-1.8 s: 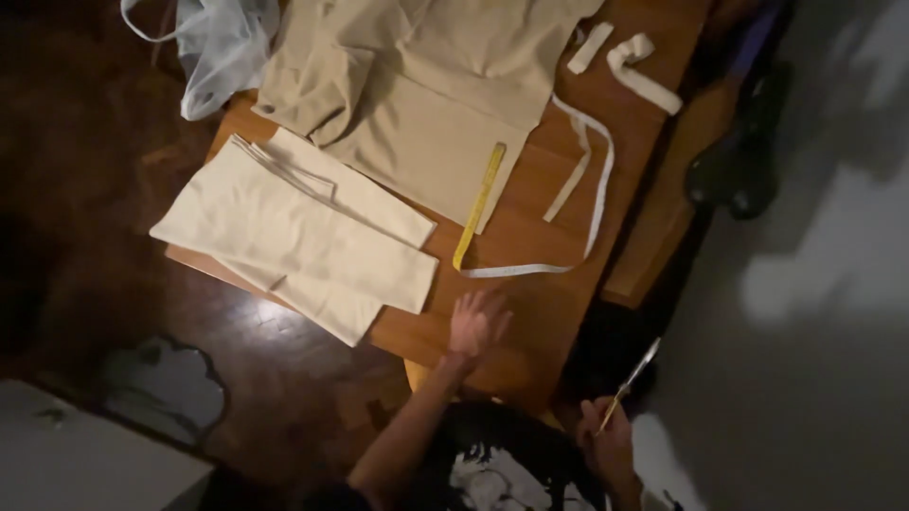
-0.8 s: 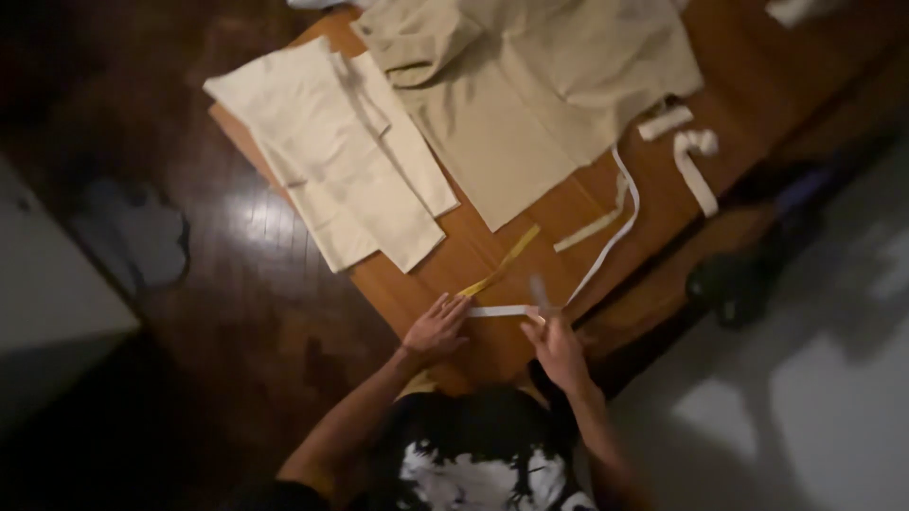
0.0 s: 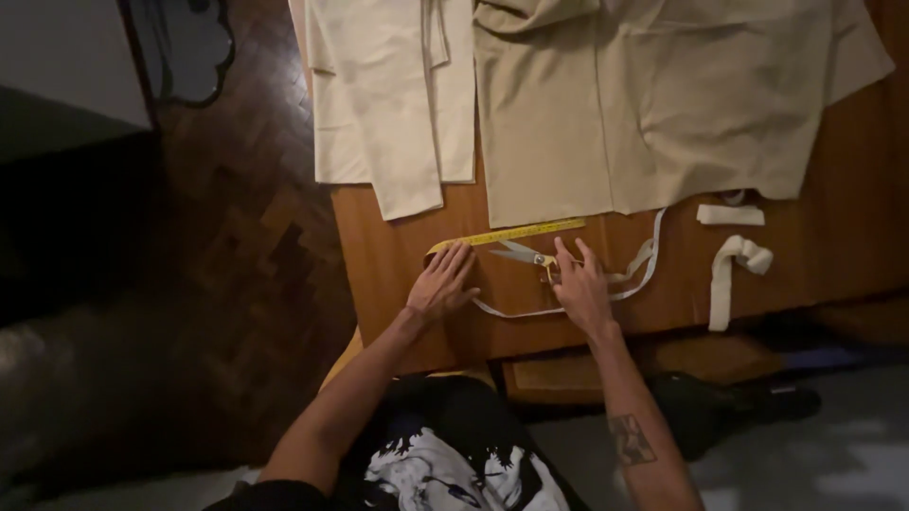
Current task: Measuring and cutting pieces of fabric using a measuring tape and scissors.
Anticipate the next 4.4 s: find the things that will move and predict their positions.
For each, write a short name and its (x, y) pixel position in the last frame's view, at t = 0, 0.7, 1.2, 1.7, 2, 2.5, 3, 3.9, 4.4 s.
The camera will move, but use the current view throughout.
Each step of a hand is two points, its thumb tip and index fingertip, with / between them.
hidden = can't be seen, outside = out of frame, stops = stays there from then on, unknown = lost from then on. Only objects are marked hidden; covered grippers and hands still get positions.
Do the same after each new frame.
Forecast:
gold-handled scissors: (535, 258) (544, 252) (554, 247) (602, 258) (601, 258) (603, 246) (601, 243) (601, 240) (603, 235)
yellow and white measuring tape: (469, 240) (450, 237) (450, 233) (447, 233) (450, 231) (433, 236) stops
left hand: (476, 291)/(471, 251) (481, 282)/(472, 244) (478, 284)/(474, 244) (475, 284)/(471, 243) (472, 282)/(472, 242) (534, 253)/(532, 236) (579, 211)/(580, 202) (581, 224)/(588, 210) (582, 224)/(590, 211)
right hand: (558, 281)/(558, 239) (565, 275)/(567, 228) (555, 267)/(571, 228) (604, 272)/(601, 296) (601, 272)/(598, 296) (600, 264)/(603, 285) (600, 266)/(605, 286) (598, 263)/(601, 280) (599, 255)/(598, 273)

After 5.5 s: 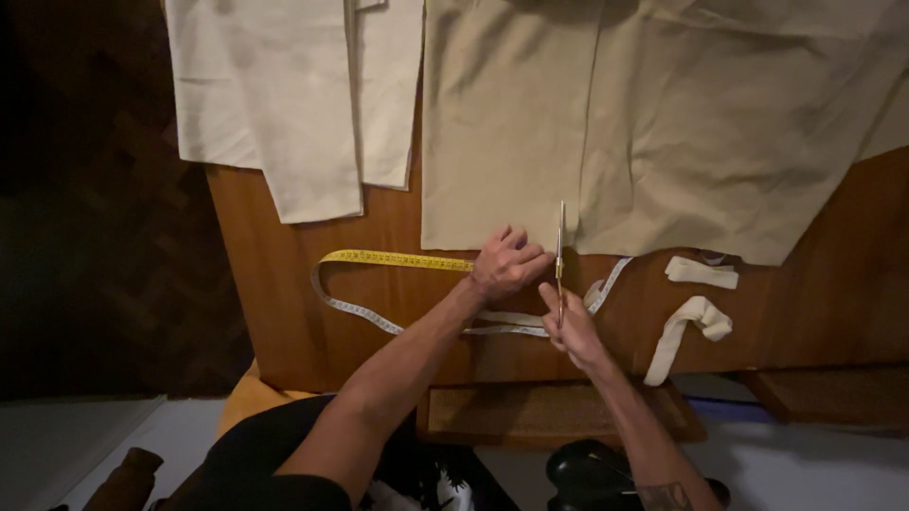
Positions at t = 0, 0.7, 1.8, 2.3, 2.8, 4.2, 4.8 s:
gold-handled scissors: (560, 261) (564, 260) (567, 243) (570, 236) (565, 292) (281, 481) (247, 401)
large khaki fabric: (632, 128) (637, 128) (643, 123) (644, 114) (645, 117) outside outside
left hand: (541, 265)/(552, 252) (545, 270)/(556, 256) (545, 269)/(553, 256) (546, 267)/(552, 256) (548, 267)/(555, 258) (212, 332)/(251, 314) (388, 160)/(435, 173)
right hand: (552, 295)/(540, 294) (557, 285)/(545, 295) (558, 269)/(549, 279) (561, 272)/(548, 264) (564, 323)/(551, 343) (267, 502)/(221, 490) (101, 353)/(85, 333)

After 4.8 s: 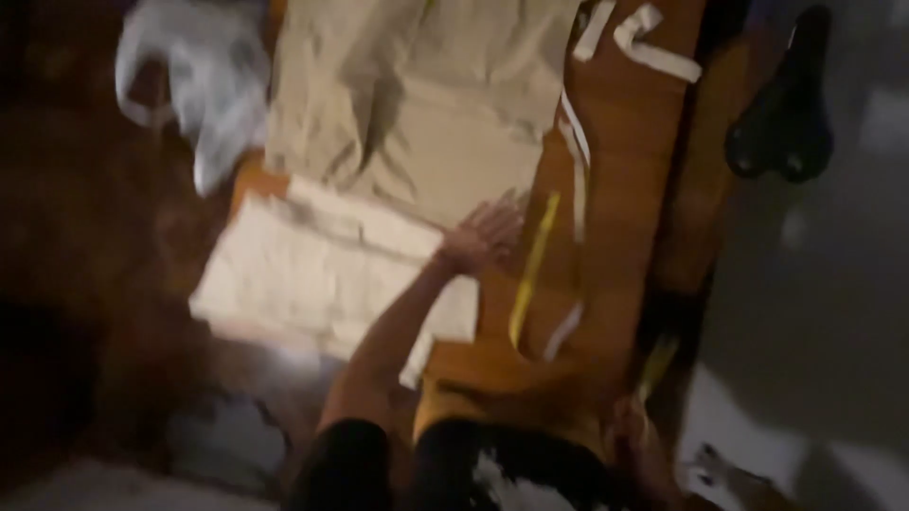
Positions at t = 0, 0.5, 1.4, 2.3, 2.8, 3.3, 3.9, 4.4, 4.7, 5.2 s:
gold-handled scissors: (649, 383) (499, 357) (465, 329) (463, 309) (496, 317) (514, 350) (518, 307) (533, 290) stops
yellow and white measuring tape: (517, 321) (517, 321) (517, 321) (517, 321) (503, 306) (521, 324) (588, 291) (596, 276) stops
left hand: (505, 256)/(519, 226) (495, 243)/(506, 208) (484, 199)/(503, 154) (448, 253)/(451, 223) (459, 280)/(470, 270) (486, 291)/(519, 273) (501, 312)/(498, 266) (498, 307)/(494, 273) (498, 305)/(494, 270) (497, 303)/(495, 265)
right hand: (588, 446)/(573, 450) (493, 373)/(476, 385) (452, 340)/(444, 357) (455, 325)/(447, 344) (471, 315)/(490, 309) (519, 364)/(533, 349) (518, 311)/(535, 283) (530, 298)/(549, 267) stops

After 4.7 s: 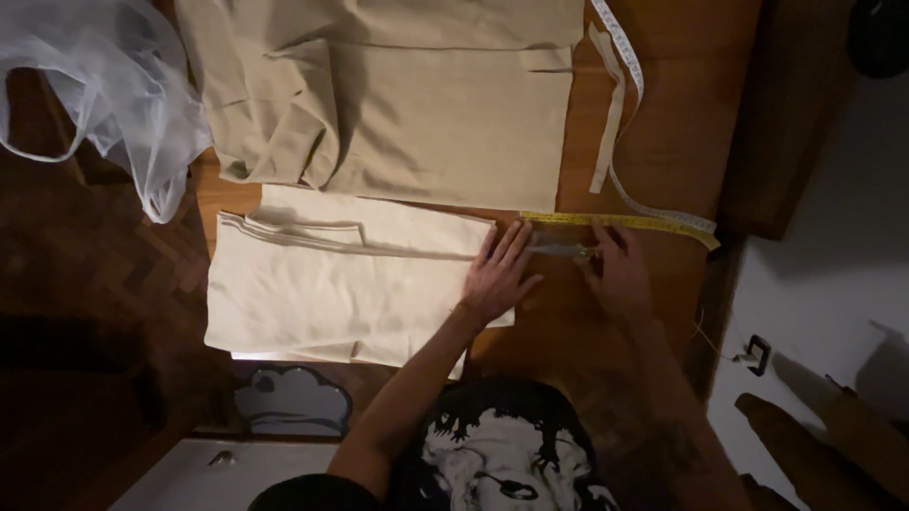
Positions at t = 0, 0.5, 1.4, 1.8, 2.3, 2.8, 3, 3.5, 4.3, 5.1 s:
gold-handled scissors: (579, 251) (578, 252) (579, 270) (534, 270) (555, 270) (554, 271) (555, 270) (555, 269) (556, 271) (512, 253)
right hand: (578, 260)/(596, 219) (576, 263)/(595, 223) (555, 289)/(556, 291) (529, 297)/(510, 302) (546, 290)/(538, 309) (547, 292)/(541, 311) (550, 291)/(542, 309) (549, 290)/(541, 308) (547, 288)/(544, 309) (514, 267)/(500, 294)

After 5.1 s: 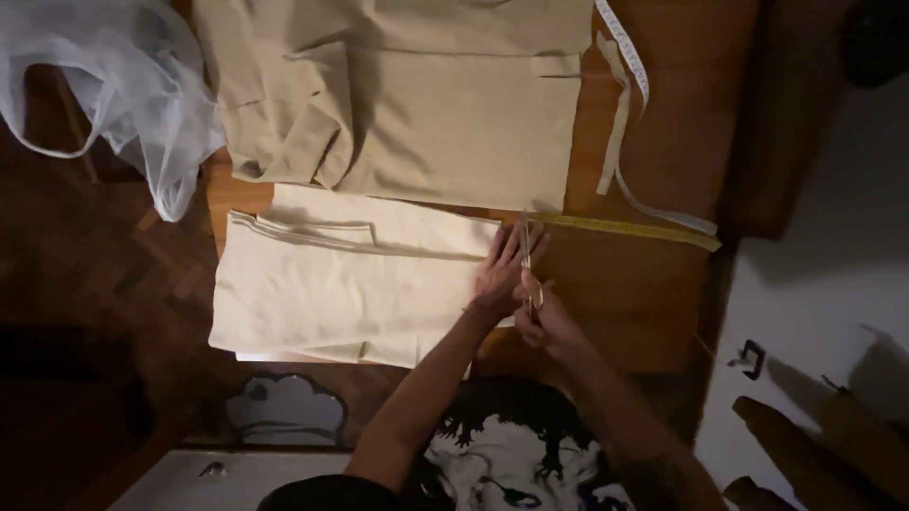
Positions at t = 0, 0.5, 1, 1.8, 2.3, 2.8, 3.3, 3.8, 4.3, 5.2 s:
gold-handled scissors: (527, 261) (524, 258) (526, 249) (525, 242) (527, 235) (528, 233) (528, 227) (527, 221) (528, 217) (526, 207)
left hand: (551, 281)/(546, 232) (530, 303)/(539, 269) (508, 214)/(512, 201) (508, 207)/(520, 191) (509, 206)/(522, 185) (509, 205)/(521, 185) (509, 203)/(522, 185) (509, 207)/(520, 186) (509, 206)/(519, 185) (511, 219)/(517, 194)
right hand: (530, 275)/(514, 301) (517, 281)/(509, 297) (523, 277)/(510, 286) (522, 262)/(519, 283) (523, 264)/(519, 276) (523, 256)/(519, 274) (520, 249)/(519, 268) (518, 243)/(517, 260) (519, 237)/(518, 259) (522, 227)/(517, 252)

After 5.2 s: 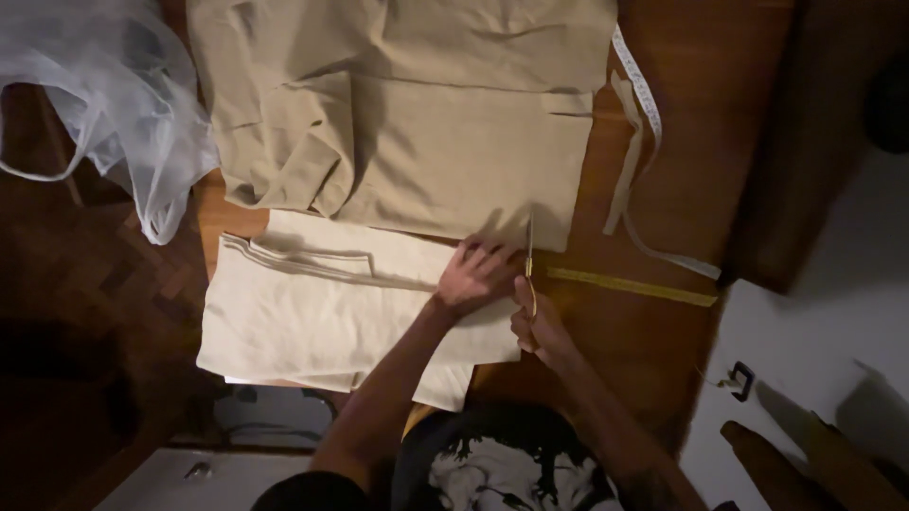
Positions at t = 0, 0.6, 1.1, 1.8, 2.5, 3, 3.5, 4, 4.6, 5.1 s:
gold-handled scissors: (528, 264) (525, 258) (524, 255) (529, 248) (533, 237) (538, 264) (589, 274) (612, 135) (617, 101) (609, 88)
large khaki fabric: (402, 104) (402, 104) (402, 104) (402, 104) (402, 104) (402, 104) (392, 92) (396, 85) stops
left hand: (513, 282)/(520, 260) (516, 279)/(525, 243) (516, 283)/(522, 248) (515, 285)/(520, 251) (517, 288)/(521, 259) (523, 276)/(524, 248) (526, 246)/(527, 233) (541, 177)/(539, 148) (549, 139)/(541, 106) (569, 225)/(569, 165)
right hand: (524, 285)/(519, 307) (518, 281)/(509, 291) (512, 275)/(505, 288) (519, 265)/(509, 283) (523, 255)/(514, 272) (532, 288)/(531, 314) (545, 280)/(570, 258) (562, 172)/(594, 147) (572, 134)/(609, 112) (570, 126)/(606, 109)

